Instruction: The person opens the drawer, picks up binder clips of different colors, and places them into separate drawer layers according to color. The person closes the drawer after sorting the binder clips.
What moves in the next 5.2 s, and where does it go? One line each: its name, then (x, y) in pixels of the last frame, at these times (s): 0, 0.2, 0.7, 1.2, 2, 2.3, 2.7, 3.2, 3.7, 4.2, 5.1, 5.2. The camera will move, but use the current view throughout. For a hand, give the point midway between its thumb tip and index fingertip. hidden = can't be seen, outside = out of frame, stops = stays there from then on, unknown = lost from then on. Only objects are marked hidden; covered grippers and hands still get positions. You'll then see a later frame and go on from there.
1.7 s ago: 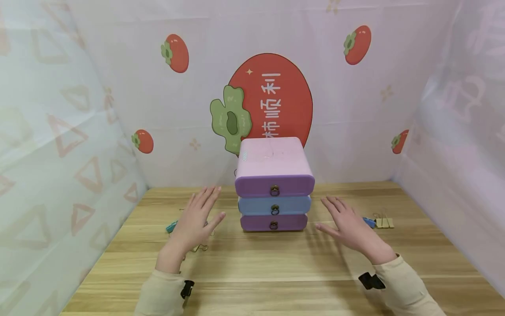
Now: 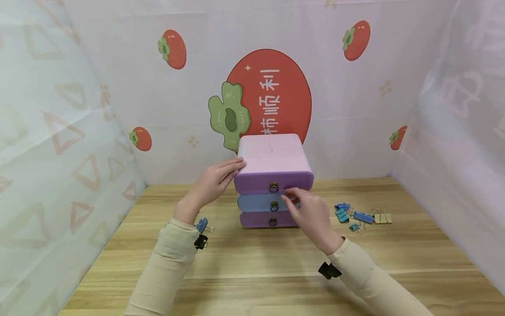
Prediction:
purple drawer with ring pull: (274, 183) (274, 183) (274, 183) (274, 182) (274, 182) (273, 182) (273, 184) (274, 187) (275, 191) (275, 194) stops
right hand: (280, 196) (277, 195) (273, 192) (273, 191) (274, 192) (274, 191) (274, 193) (275, 198) (275, 203) (276, 208) (277, 214) (276, 214)

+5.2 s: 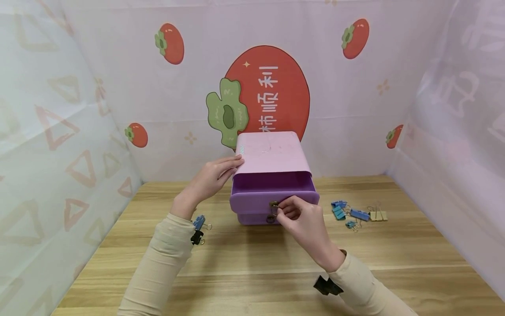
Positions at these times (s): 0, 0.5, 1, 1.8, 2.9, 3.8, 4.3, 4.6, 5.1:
right hand: (275, 212) (276, 213) (276, 213) (276, 214) (316, 204) (348, 199) (361, 199) (368, 199) (373, 200)

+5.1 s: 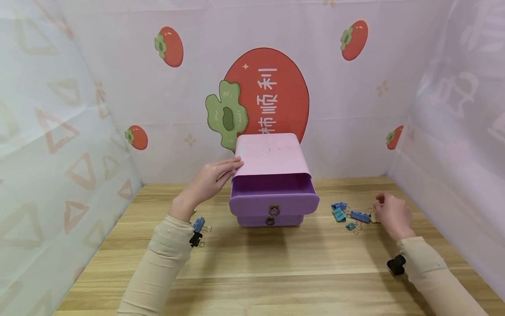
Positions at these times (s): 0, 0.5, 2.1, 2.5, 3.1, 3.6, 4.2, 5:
large yellow binder clip: (375, 218) (376, 217) (380, 213) (381, 206) (367, 193) (354, 185) (336, 180) (304, 180)
right hand: (374, 201) (374, 203) (378, 201) (378, 193) (365, 181) (353, 172) (336, 164) (304, 166)

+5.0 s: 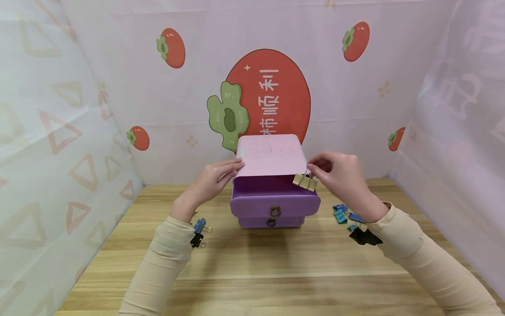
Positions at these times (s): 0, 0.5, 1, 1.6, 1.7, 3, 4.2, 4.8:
large yellow binder clip: (305, 182) (290, 186) (283, 190) (274, 193) stops
right hand: (305, 167) (289, 171) (279, 180) (273, 186) (273, 187) (269, 188) (281, 176) (293, 171)

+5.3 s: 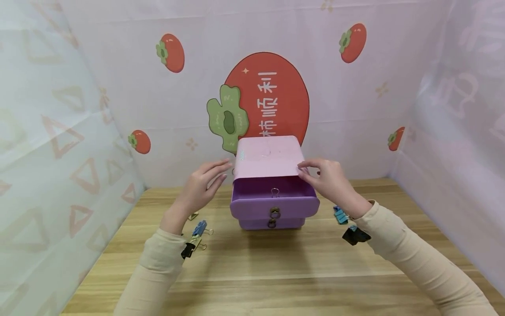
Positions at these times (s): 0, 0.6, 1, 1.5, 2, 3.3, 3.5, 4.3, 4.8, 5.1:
yellow binder clip: (195, 241) (195, 241) (195, 241) (195, 241) (192, 243) (192, 235) (195, 222) (213, 184) (232, 181) (238, 185)
left hand: (225, 172) (206, 188) (199, 207) (194, 232) (193, 241) (187, 231) (188, 220) (203, 179) (225, 174) (233, 177)

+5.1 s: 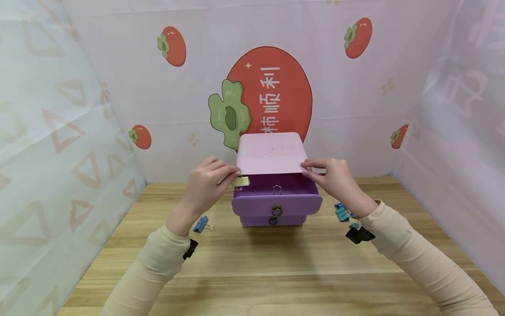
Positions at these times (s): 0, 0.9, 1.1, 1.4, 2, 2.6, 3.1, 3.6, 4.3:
yellow binder clip: (241, 182) (250, 192) (253, 192) stops
left hand: (235, 174) (246, 186) (248, 187) (248, 187) (248, 188) (244, 184) (214, 175) (199, 184) (188, 199)

